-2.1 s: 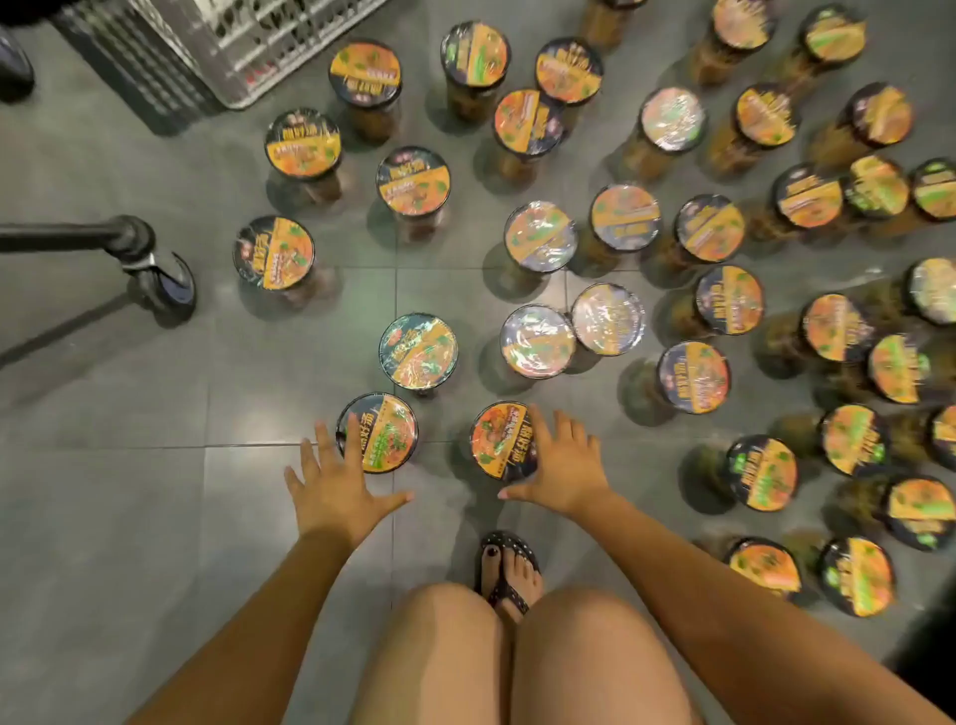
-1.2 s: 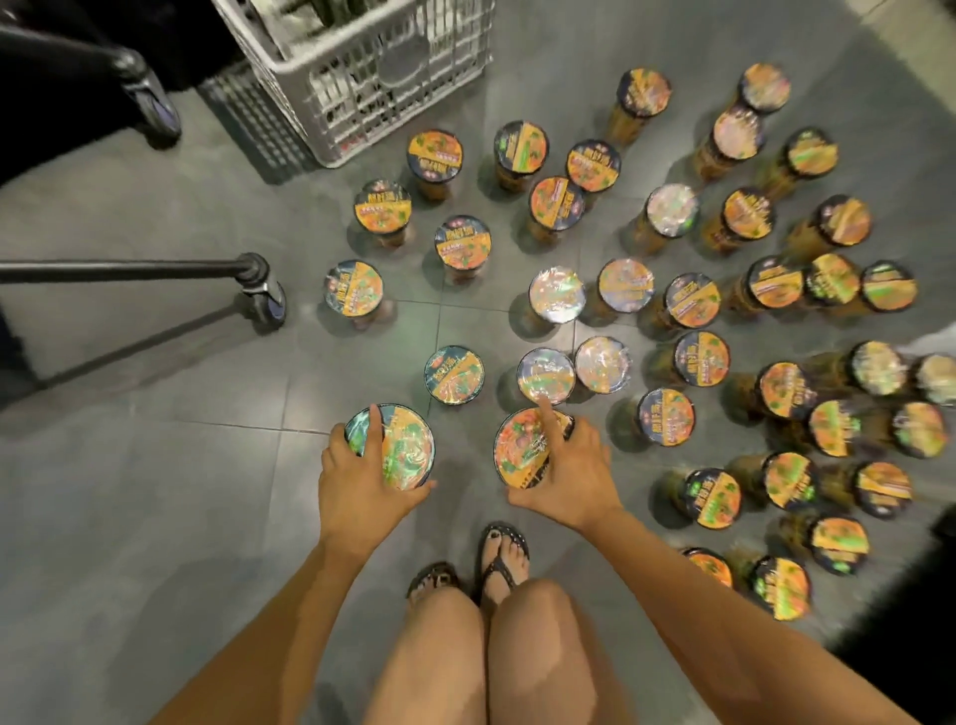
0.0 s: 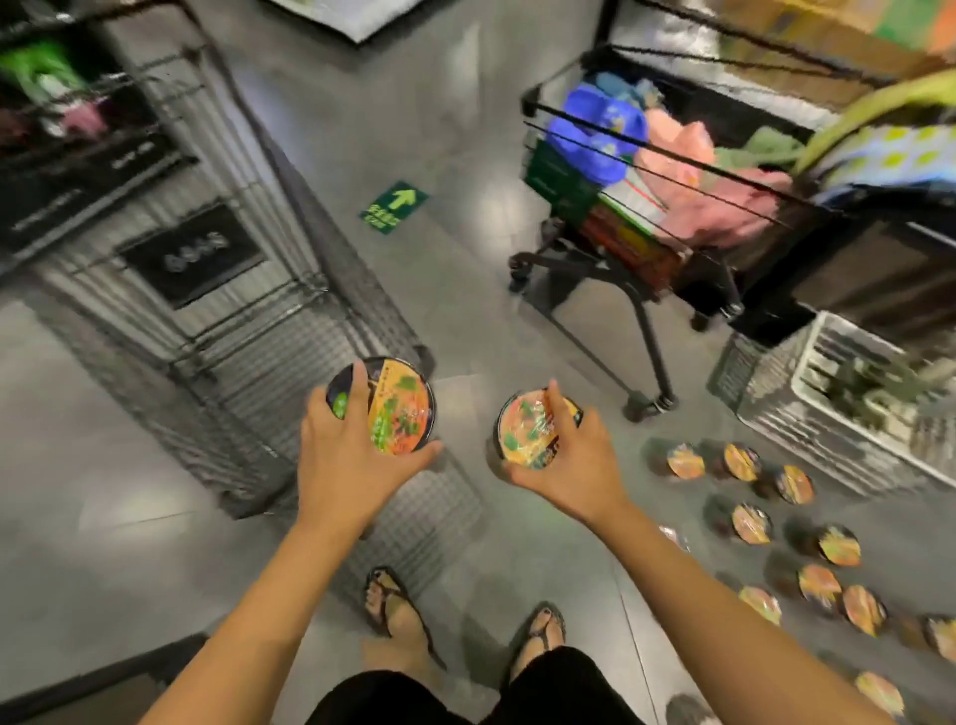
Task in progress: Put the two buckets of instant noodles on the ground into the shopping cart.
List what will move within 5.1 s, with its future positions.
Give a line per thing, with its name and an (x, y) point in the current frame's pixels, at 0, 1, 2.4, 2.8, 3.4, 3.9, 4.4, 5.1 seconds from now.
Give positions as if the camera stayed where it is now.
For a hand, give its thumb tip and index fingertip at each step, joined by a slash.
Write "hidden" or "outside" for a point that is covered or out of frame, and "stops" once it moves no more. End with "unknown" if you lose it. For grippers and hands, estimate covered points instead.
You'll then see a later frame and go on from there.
instant noodle cup: (381, 407) (222, 338) (326, 332) stops
instant noodle cup: (538, 429) (343, 301) (391, 286) stops
left hand: (441, 443)/(352, 361) (264, 351)/(183, 306) (355, 318)/(299, 316) (362, 300)/(310, 298) (455, 316)/(419, 281) (691, 486)/(684, 424) (741, 579)/(751, 521) (662, 579)/(690, 543)
right hand: (499, 465)/(551, 383) (300, 326)/(339, 260) (371, 297)/(384, 257) (366, 281)/(391, 250) (516, 323)/(557, 303) (731, 551)/(797, 571) (775, 627)/(837, 658) (682, 592)/(726, 623)

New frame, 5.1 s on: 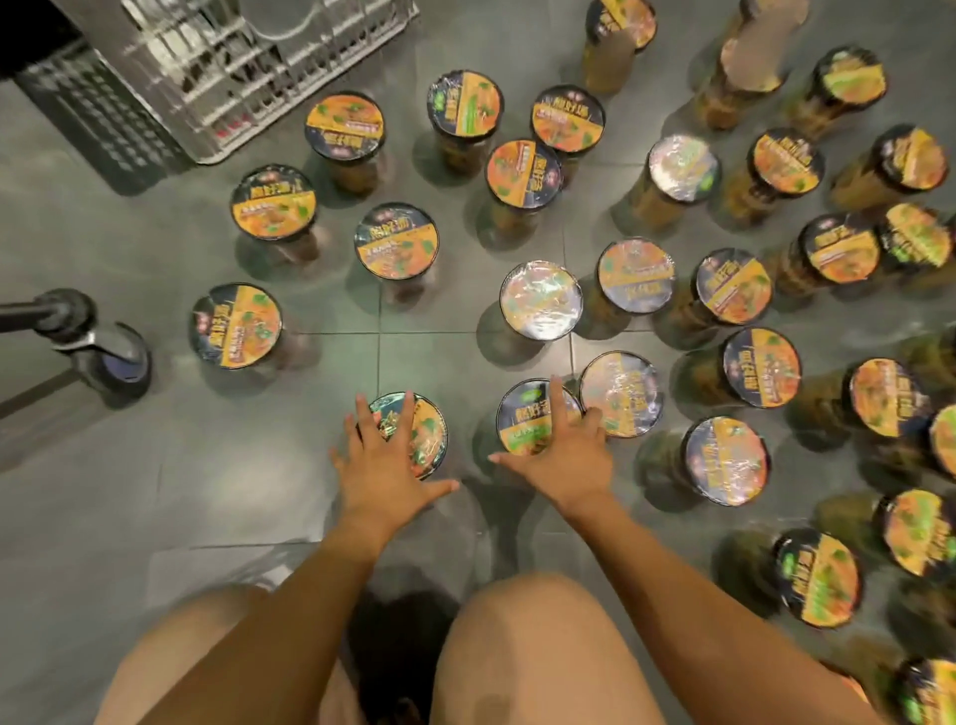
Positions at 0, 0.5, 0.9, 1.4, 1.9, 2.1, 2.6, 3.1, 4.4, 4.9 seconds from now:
instant noodle cup: (406, 435) (408, 432) (383, 432) (215, 464) hidden hidden hidden hidden hidden hidden
instant noodle cup: (538, 419) (529, 420) (505, 424) (559, 407) hidden hidden hidden hidden hidden hidden
left hand: (461, 480)/(405, 391) (453, 462)/(398, 392) (427, 460)/(372, 391) (333, 515)/(197, 394) unknown
right hand: (492, 452)/(558, 378) (488, 448)/(545, 382) (475, 459)/(511, 386) (492, 489)/(551, 346) unknown

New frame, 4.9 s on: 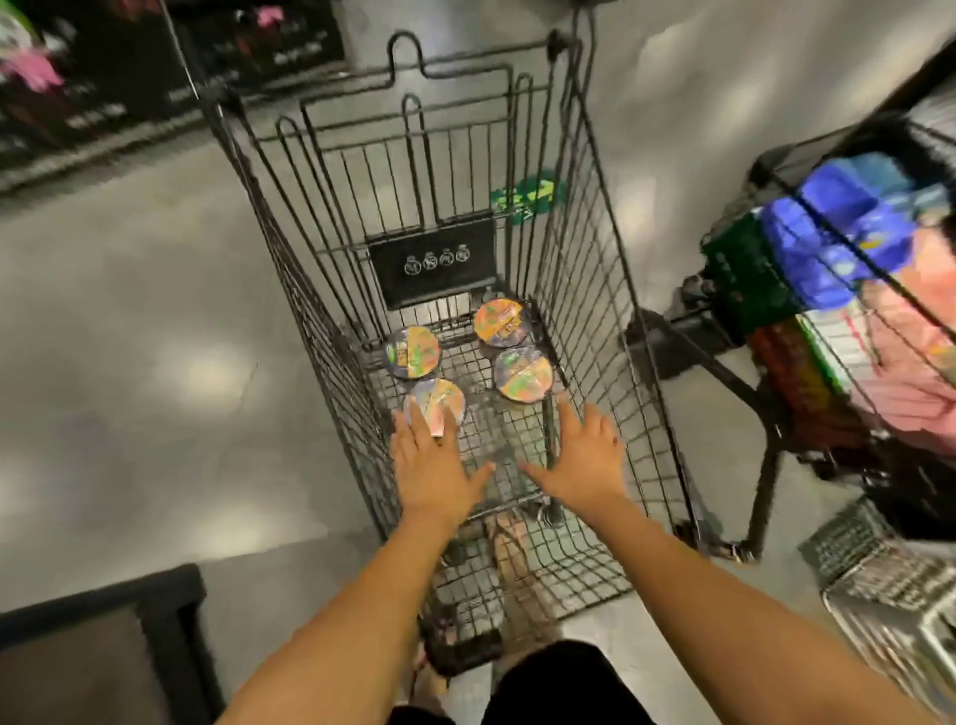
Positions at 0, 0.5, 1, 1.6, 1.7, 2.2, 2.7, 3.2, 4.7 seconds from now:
left hand: (494, 455)/(444, 403) (607, 636)/(571, 538) outside outside outside outside outside outside outside
right hand: (519, 456)/(569, 397) (651, 678)/(733, 642) outside outside outside outside outside outside outside

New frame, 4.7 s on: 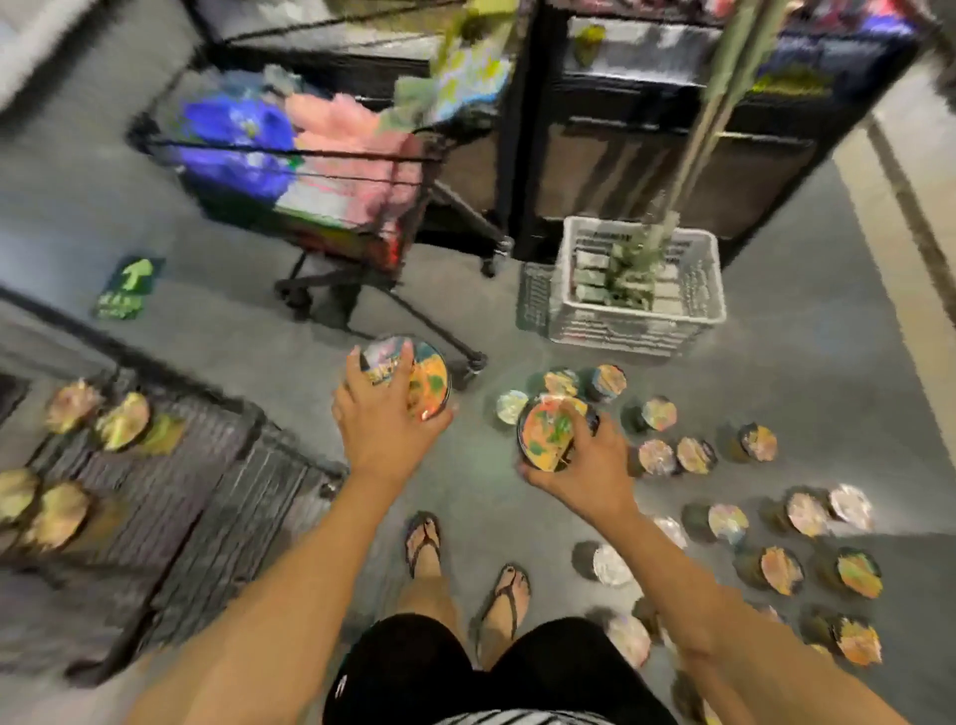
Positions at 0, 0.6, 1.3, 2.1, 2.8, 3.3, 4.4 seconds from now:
instant noodle cup: (405, 378) outside (12, 541) (108, 542) stops
instant noodle cup: (557, 433) (106, 424) (122, 441) (166, 449) stops
left hand: (452, 405)/(404, 346) outside (55, 509)/outside (153, 520)/(94, 536) (46, 525)/(4, 516) (268, 487)/(249, 431) (553, 372)/(541, 333)
right hand: (516, 468)/(561, 408) (60, 497)/(116, 382) (99, 483)/(123, 407) (162, 491)/(162, 427) (120, 506)/(145, 438) (329, 512)/(392, 459) (616, 409)/(654, 405)

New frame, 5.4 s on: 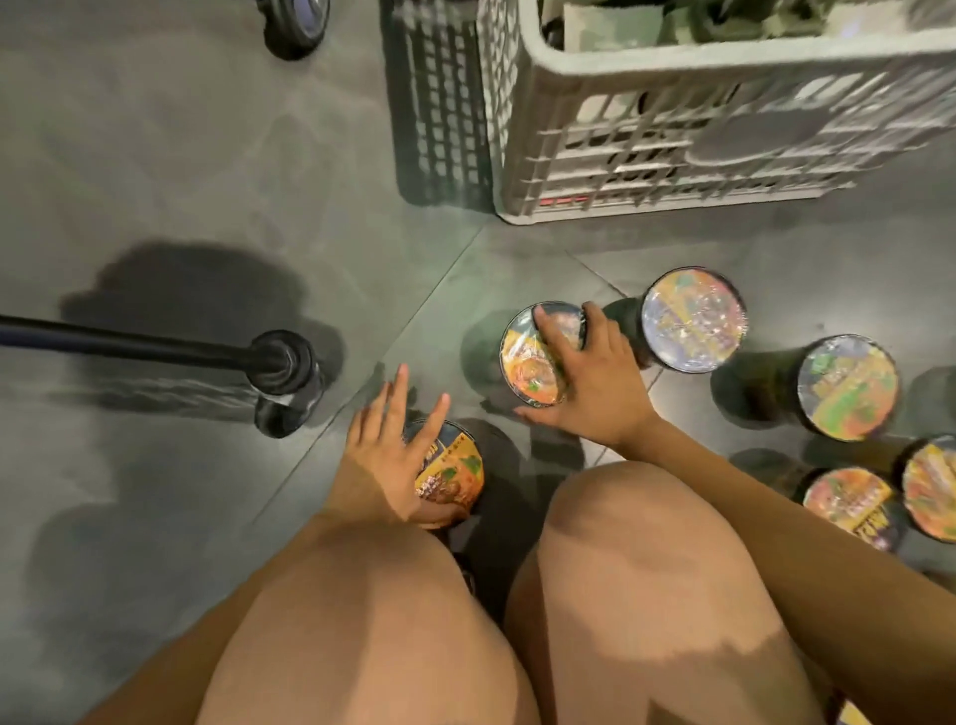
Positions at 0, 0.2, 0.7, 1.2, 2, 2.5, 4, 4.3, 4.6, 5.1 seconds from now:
instant noodle cup: (441, 469) (441, 472) (346, 453) hidden hidden hidden hidden hidden hidden hidden
instant noodle cup: (545, 354) (544, 353) (664, 360) hidden hidden hidden hidden hidden hidden hidden
left hand: (473, 477)/(445, 386) (463, 483)/(452, 419) (405, 553)/(357, 382) unknown
right hand: (515, 403)/(546, 308) (515, 402)/(542, 308) (604, 439)/(657, 293) unknown

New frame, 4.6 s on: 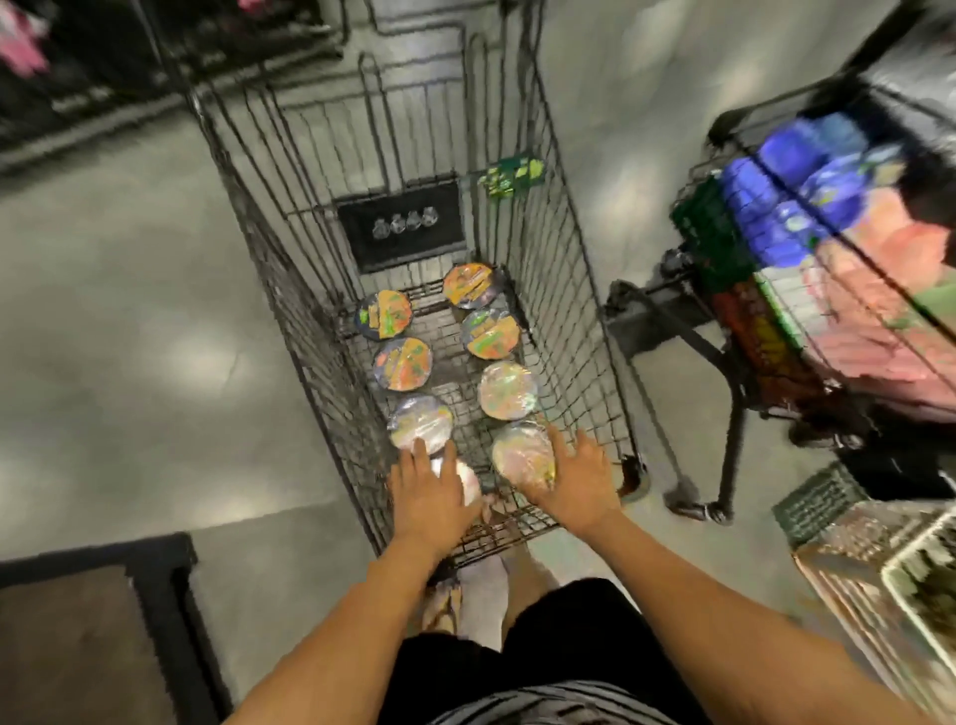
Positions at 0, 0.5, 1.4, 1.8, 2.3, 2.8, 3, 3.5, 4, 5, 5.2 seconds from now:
instant noodle cup: (826, 666) (826, 666) (826, 666) (826, 666) (826, 666) (820, 664) (820, 665) (919, 703) outside (687, 649) (541, 630)
instant noodle cup: outside outside outside outside outside outside outside outside outside (865, 660) (756, 604)
left hand: (489, 490)/(446, 436) (627, 640)/(621, 544) outside outside (811, 696)/(846, 671) (794, 674)/(840, 665) (794, 682)/(841, 668) (890, 724)/(937, 698) outside (735, 676)/(654, 588) (607, 644)/(505, 570)
right hand: (518, 479)/(555, 423) (652, 694)/(725, 674) outside outside outside outside outside outside outside (828, 721)/(844, 603) (712, 658)/(747, 544)

